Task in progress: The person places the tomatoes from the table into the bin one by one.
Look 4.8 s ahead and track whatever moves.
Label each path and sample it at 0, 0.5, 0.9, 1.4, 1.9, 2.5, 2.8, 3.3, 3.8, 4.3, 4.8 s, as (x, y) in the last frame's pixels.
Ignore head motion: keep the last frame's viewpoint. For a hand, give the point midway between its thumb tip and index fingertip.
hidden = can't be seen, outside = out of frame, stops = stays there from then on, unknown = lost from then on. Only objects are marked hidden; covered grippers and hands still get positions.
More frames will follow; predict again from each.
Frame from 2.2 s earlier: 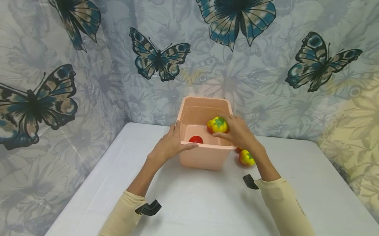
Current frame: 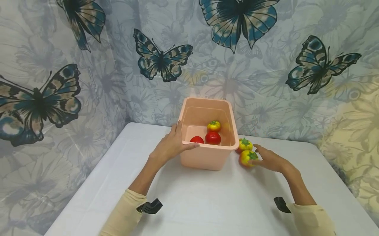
red and yellow tomato: (248, 159) (248, 159) (252, 158) (258, 144) (255, 131) (237, 120) (222, 119) (216, 142) stops
right hand: (256, 155) (256, 160) (256, 161) (261, 145) (259, 129) (241, 117) (229, 116) (230, 119) (243, 116) (252, 120) (255, 127)

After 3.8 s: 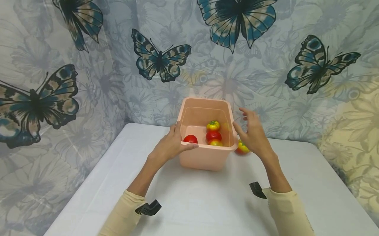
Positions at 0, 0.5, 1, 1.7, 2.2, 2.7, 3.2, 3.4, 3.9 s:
red and yellow tomato: (243, 148) (243, 148) (243, 148) (243, 148) (244, 145) (247, 139) (249, 131) (247, 124) (224, 119)
right hand: (242, 117) (251, 120) (254, 127) (252, 141) (248, 147) (253, 140) (253, 131) (251, 124) (228, 117)

